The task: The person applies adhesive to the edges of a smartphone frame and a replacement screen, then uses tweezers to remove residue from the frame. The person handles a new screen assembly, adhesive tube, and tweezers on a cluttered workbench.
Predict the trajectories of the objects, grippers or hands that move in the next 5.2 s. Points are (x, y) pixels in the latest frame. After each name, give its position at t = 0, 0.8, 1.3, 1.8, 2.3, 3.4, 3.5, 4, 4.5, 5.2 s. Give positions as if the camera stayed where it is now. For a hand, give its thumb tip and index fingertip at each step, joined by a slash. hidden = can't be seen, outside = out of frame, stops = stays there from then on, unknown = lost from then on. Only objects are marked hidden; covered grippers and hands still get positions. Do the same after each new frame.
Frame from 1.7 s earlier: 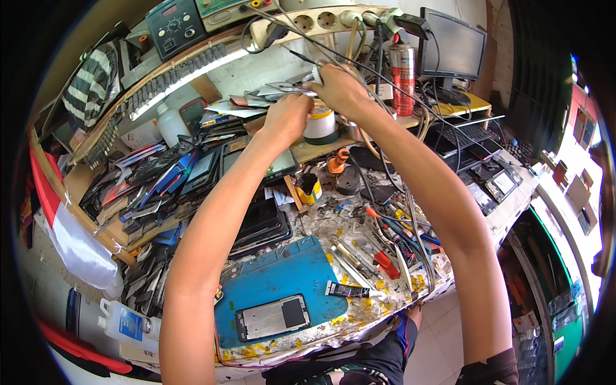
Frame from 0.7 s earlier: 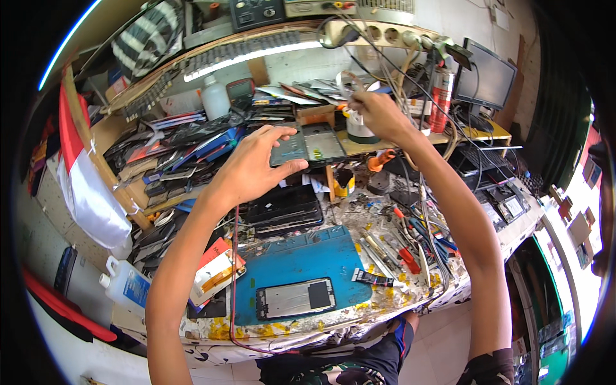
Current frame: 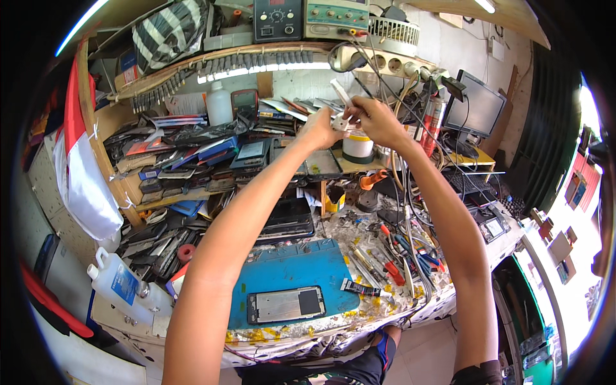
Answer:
white double-sided tape roll: (342, 95) (336, 115) (324, 118) (295, 133) (264, 267) (255, 320) (261, 321) (265, 327) (270, 336) (266, 339)
left hand: (345, 134)/(331, 119) (336, 103)/(337, 105) (327, 104)/(326, 106) (310, 155)/(306, 121) (272, 300)/(275, 289) (292, 350)/(232, 292) (294, 359)/(235, 294) (295, 350)/(237, 293) (292, 354)/(246, 303) (278, 377)/(271, 347)
right hand: (353, 108)/(350, 112) (347, 106)/(352, 120) (352, 95)/(350, 98) (364, 118)/(371, 121) (294, 292)/(272, 258) (273, 340)/(255, 322) (279, 340)/(262, 328) (289, 348)/(268, 334) (289, 351)/(276, 348) (285, 348)/(282, 330)

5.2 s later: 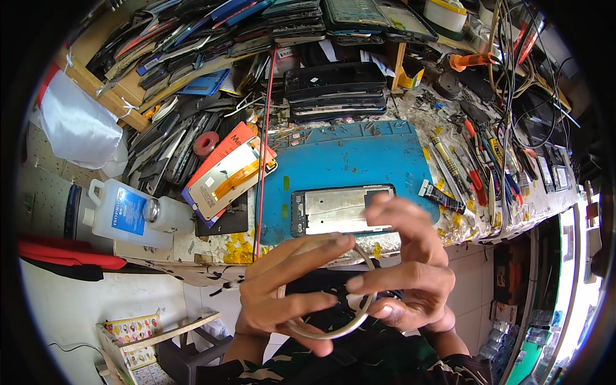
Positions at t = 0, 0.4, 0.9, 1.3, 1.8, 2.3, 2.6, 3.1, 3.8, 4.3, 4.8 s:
white double-sided tape roll: (327, 289) (305, 296) (314, 290) (312, 288) (317, 287) (312, 286) (322, 279) (362, 285) (409, 306) (428, 296) (419, 283)
left hand: (340, 347)/(331, 294) (292, 347)/(280, 277) (325, 341)/(276, 278) (320, 341)/(275, 274) (330, 339)/(279, 271) (333, 318)/(283, 271) (345, 293)/(299, 249) (367, 316)/(381, 302) (400, 339)/(418, 276) (414, 328)/(425, 271) (412, 315)/(413, 247)
right hand: (361, 314)/(356, 278) (350, 311)/(339, 304) (349, 305)/(337, 301) (345, 302)/(333, 299) (353, 299)/(337, 295) (354, 300)/(355, 287) (357, 289)/(362, 283) (380, 287)/(386, 270) (427, 274)/(431, 264) (453, 262)/(458, 258) (493, 196)/(504, 187)

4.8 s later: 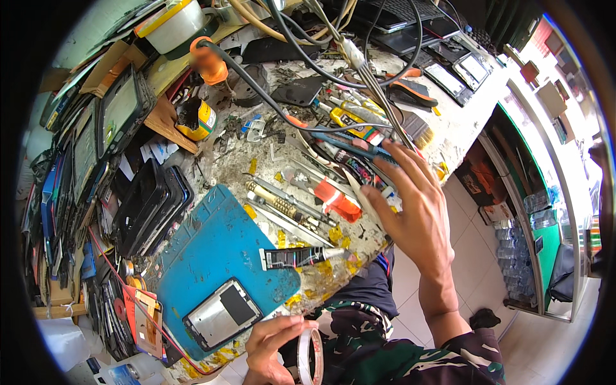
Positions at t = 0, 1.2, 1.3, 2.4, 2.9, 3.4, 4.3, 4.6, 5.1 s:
white double-sided tape roll: (309, 356) (310, 342) (311, 342) (329, 343) (315, 339) (333, 351) (307, 370) (299, 375) outside
small metal scissors: hidden hidden hidden hidden outside outside (214, 361) (279, 321) (296, 262)
blue soldering iron with orange collar: (354, 144) (335, 171) (328, 178) hidden hidden hidden (330, 143) stops
left hand: outside/(289, 322) outside/(298, 328) outside/(296, 327) (342, 366)/(324, 303) (343, 363)/(328, 322) (343, 369)/(330, 325) (316, 365)/(300, 344) (308, 384)/(289, 352) outside/(252, 351)
right hand: (371, 189)/(383, 164) (329, 235)/(341, 170) (328, 238)/(336, 175) (352, 178)/(352, 161) (310, 204)/(322, 180) outside outside (280, 304)/(261, 309) (314, 254)/(306, 235)

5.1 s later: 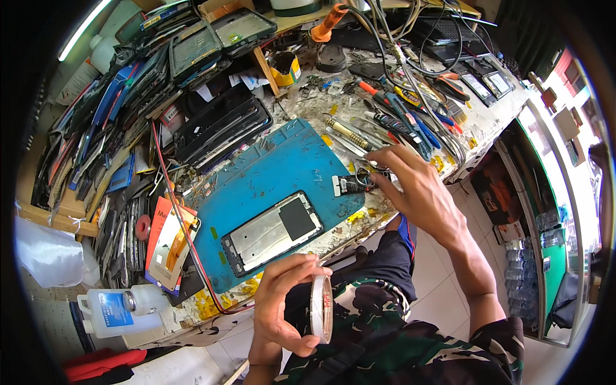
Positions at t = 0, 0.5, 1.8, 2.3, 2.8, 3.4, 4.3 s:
white double-sided tape roll: (321, 308) (305, 305) (261, 323) (169, 297) (180, 301) (198, 292) (196, 286)
metal tweezers: (346, 144) (346, 144) (346, 144) (346, 144) (346, 144) (383, 147) (453, 158)
small metal scissors: (368, 176) (373, 152) (378, 239) hidden hidden hidden hidden
left hand: (326, 338)/(308, 262) (308, 335)/(290, 257) (256, 366)/(212, 259) (170, 302)/(119, 282) (195, 306)/(148, 278) (223, 304)/(163, 282) (339, 280)/(281, 199)
right hand: (379, 179)/(374, 162) (375, 156)/(370, 132) (385, 247)/(370, 228) (411, 122)/(403, 112) (362, 149)/(363, 139) (336, 143)/(333, 125) (451, 158)/(430, 144)

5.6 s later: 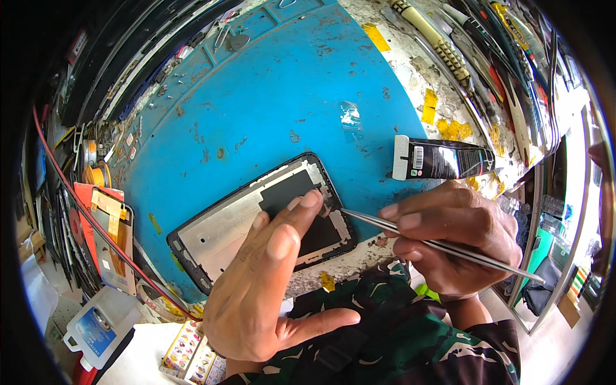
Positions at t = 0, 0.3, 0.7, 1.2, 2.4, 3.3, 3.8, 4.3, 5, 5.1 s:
metal tweezers: (438, 244) (438, 252) (435, 250) (435, 250) (454, 238) (444, 246) (436, 258) (434, 262) stops
left hand: (361, 318)/(275, 202) (356, 313)/(270, 196) (352, 312)/(267, 195) (357, 314)/(276, 195) (359, 328)/(232, 222) (360, 319)/(232, 195) (363, 320)/(248, 191) (361, 316)/(262, 190) (359, 316)/(258, 191) (359, 317)/(255, 191)
right hand: (380, 253)/(407, 217) (360, 254)/(387, 221) (354, 242)/(379, 216) (353, 239)/(380, 215) (397, 229)/(410, 204) (371, 237)/(397, 211) (356, 245)/(381, 221) (355, 242)/(376, 220) (358, 239)/(378, 218) (363, 242)/(382, 222)

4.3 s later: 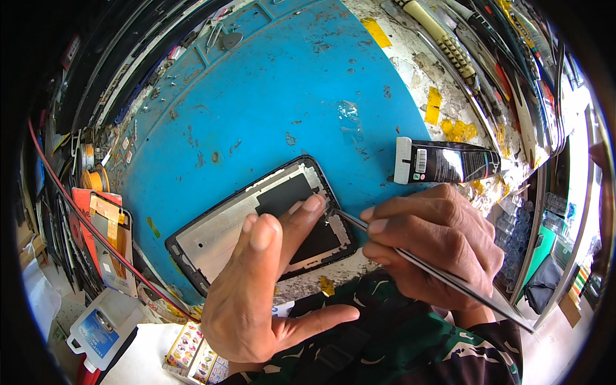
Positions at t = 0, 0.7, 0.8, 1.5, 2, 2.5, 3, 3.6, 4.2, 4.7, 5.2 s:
metal tweezers: (435, 271) (434, 273) (435, 273) (459, 255) (498, 237) (510, 231) (506, 248) (528, 230) (522, 226) (510, 71) hidden
left hand: (361, 319)/(255, 199) (359, 319)/(251, 199) (359, 320)/(249, 199) (354, 328)/(209, 219) (334, 371)/(152, 376) (255, 357)/(159, 364) (248, 327)/(151, 346) (248, 311)/(201, 323) (237, 296)/(216, 307) (241, 316)/(207, 323) (223, 319)/(200, 323)
right hand: (355, 247)/(376, 228) (358, 244)/(378, 225) (362, 246)/(382, 230) (397, 249)/(408, 230) (474, 269)/(483, 186) (510, 228)/(499, 170) (510, 231)/(492, 177) (537, 185)/(524, 143) (528, 182)/(513, 145) (495, 40)/(469, 0) outside

